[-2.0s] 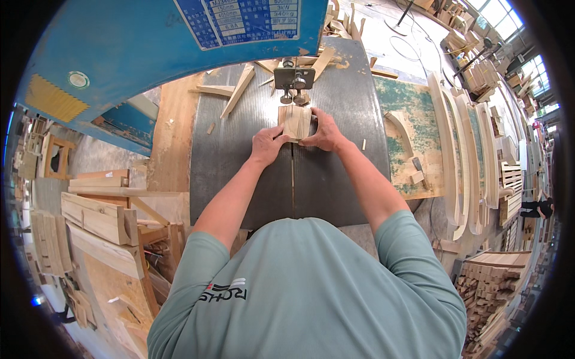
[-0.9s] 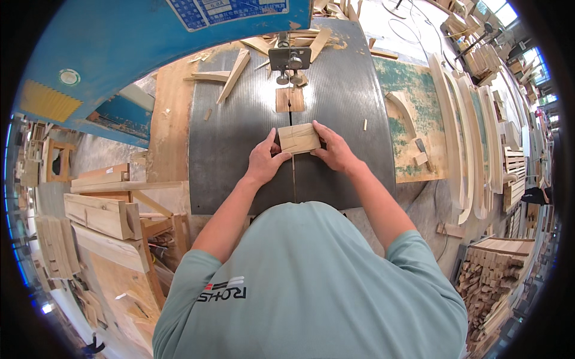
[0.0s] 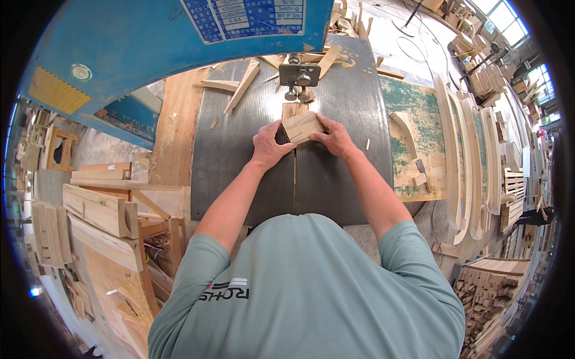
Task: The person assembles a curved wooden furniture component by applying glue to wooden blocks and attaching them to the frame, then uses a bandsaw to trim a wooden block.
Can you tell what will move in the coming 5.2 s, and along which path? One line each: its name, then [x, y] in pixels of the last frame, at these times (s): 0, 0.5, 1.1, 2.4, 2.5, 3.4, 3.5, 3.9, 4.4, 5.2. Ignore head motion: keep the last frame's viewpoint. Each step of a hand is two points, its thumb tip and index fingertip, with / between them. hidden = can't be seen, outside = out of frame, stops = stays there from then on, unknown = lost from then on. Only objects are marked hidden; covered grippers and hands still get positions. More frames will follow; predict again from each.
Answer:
larger wooden block: [302, 127] [302, 126] [302, 124] [299, 116] [299, 115] [303, 114] [306, 115] [302, 169] [281, 187] [184, 281]
small wooden block: hidden hidden hidden hidden hidden hidden [289, 109] [279, 104] [231, 138] [192, 321]
left hand: [293, 145]/[282, 121] [293, 144]/[282, 120] [288, 139]/[282, 114] [284, 115]/[284, 110] [284, 115]/[284, 110] [285, 109]/[282, 108] [283, 108]/[280, 108] [271, 103]/[262, 96] [220, 145]/[226, 139] [189, 325]/[189, 319]
right hand: [311, 135]/[317, 114] [312, 134]/[316, 113] [309, 133]/[315, 112] [306, 123]/[312, 115] [306, 123]/[313, 115] [308, 119]/[313, 116] [308, 121]/[313, 118] [305, 176]/[320, 160] [289, 203]/[286, 167] [189, 284]/[178, 268]

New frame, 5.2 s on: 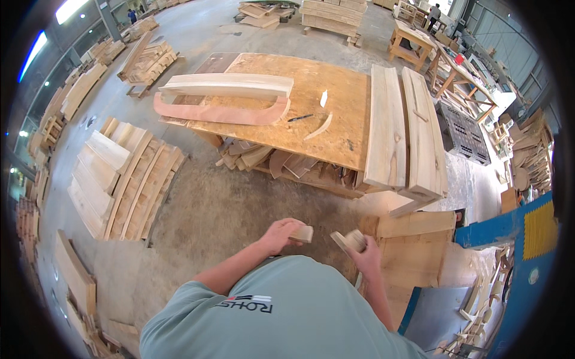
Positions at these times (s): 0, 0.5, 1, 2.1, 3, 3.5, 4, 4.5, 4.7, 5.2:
larger wooden block: [351, 241] [344, 148] stops
small wooden block: [303, 233] [256, 182] [275, 131] [295, 115] [298, 118] [299, 108] [282, 105] [284, 114] [285, 115] [287, 123]
curved wooden frame: [220, 114] [220, 114] [220, 114] [214, 109] [216, 107] [214, 108] stops
left hand: [298, 226]/[304, 227] [250, 171]/[255, 176] [273, 128]/[271, 126] [237, 134]/[246, 122] [234, 133]/[245, 121] [233, 135]/[242, 123] [234, 135]/[242, 125] [272, 120]/[277, 114] [280, 118]/[287, 114] [281, 117]/[288, 123]
right hand: [350, 249]/[365, 238] [340, 152]/[356, 149] [314, 126]/[314, 131] [299, 114]/[296, 118] [301, 117]/[299, 121] [300, 108]/[307, 107] [283, 98]/[290, 106] [279, 105]/[292, 112] [281, 105]/[293, 116] [280, 128]/[288, 129]

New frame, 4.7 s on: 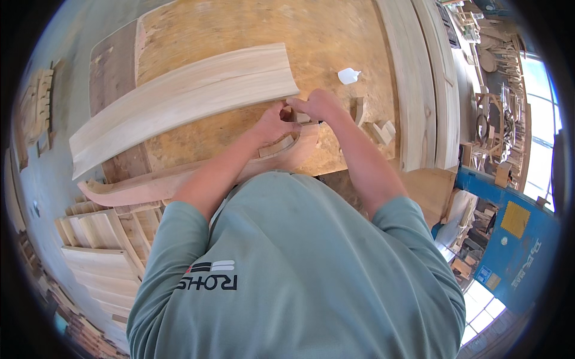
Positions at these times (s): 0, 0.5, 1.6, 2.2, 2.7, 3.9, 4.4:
left hand: [297, 126]/[296, 105] [297, 122]/[302, 117] stops
right hand: [292, 105]/[313, 113] [308, 146]/[309, 131] stops

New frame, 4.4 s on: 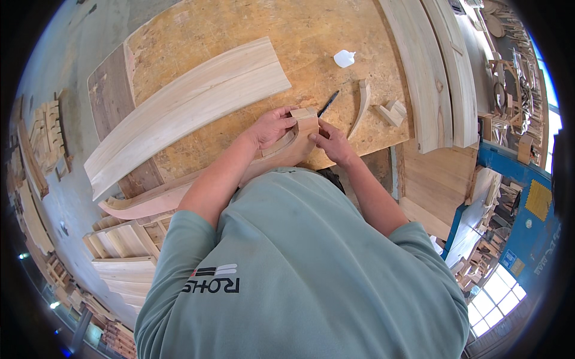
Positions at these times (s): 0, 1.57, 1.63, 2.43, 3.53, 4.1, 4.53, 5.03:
small wooden block: [303, 113] [302, 112] [302, 112] [278, 116] [293, 104] [300, 113] stops
left hand: [296, 119]/[301, 110] [291, 113]/[298, 109] [291, 112]/[298, 108] [272, 119]/[276, 106] [288, 111]/[292, 103] [292, 125]/[292, 104] [293, 127]/[298, 110] [293, 126]/[298, 110]
right hand: [312, 136]/[313, 118] [309, 134]/[311, 117] [309, 135]/[311, 117] [308, 106]/[306, 110] [306, 103]/[308, 88] [307, 127]/[311, 112] stops

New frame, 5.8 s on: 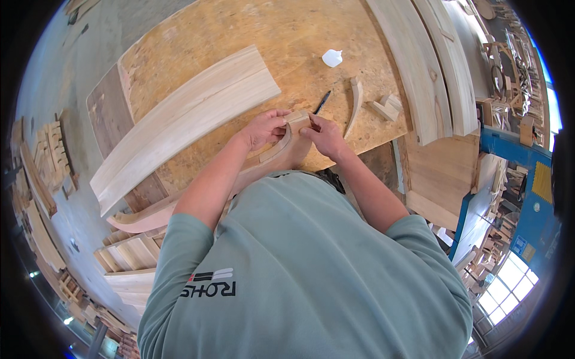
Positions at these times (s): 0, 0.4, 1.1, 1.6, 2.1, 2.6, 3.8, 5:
small wooden block: [296, 118] [298, 120] [296, 122] [311, 156] [302, 154] [299, 150] [300, 159] [308, 156]
curved wooden frame: [181, 199] [182, 198] [194, 197] [204, 196] [210, 184] stops
white glue bottle: [332, 58] [332, 58] [332, 58] [332, 58] [332, 58] [332, 58] [329, 56] [300, 142]
left hand: [285, 120]/[291, 114] [286, 123]/[293, 117] [298, 142]/[293, 123] [301, 157]/[301, 147] [284, 167]/[274, 148] [300, 152]/[304, 156] [301, 161]/[300, 164] [307, 158]/[302, 162]
right hand: [303, 131]/[306, 115] [304, 133]/[305, 118] [302, 134]/[305, 118] [308, 136]/[306, 143] [308, 158]/[296, 139] [305, 154]/[297, 137] [329, 63]/[339, 48] [309, 129]/[302, 131]

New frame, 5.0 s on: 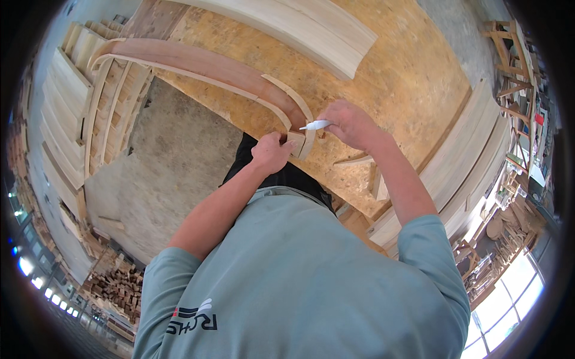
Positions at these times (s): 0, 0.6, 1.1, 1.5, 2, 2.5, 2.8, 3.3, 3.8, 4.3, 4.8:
white glue bottle: [318, 125] [322, 137] [321, 161] [333, 136] [320, 129] [318, 131] [317, 133] [356, 114] [377, 104] stops
left hand: [294, 143]/[285, 141] [292, 142]/[284, 139] [291, 138]/[280, 132] [291, 140]/[271, 124] [291, 144]/[258, 118] [291, 144]/[262, 119] unknown
right hand: [328, 127]/[323, 122] [331, 140]/[324, 134] [324, 164]/[322, 155] [335, 140]/[333, 130] [329, 133]/[324, 126] [327, 138]/[324, 130] [326, 138]/[324, 130] [354, 116]/[356, 109] [380, 107]/[383, 107] [301, 113]/[303, 107] [308, 117]/[310, 105]

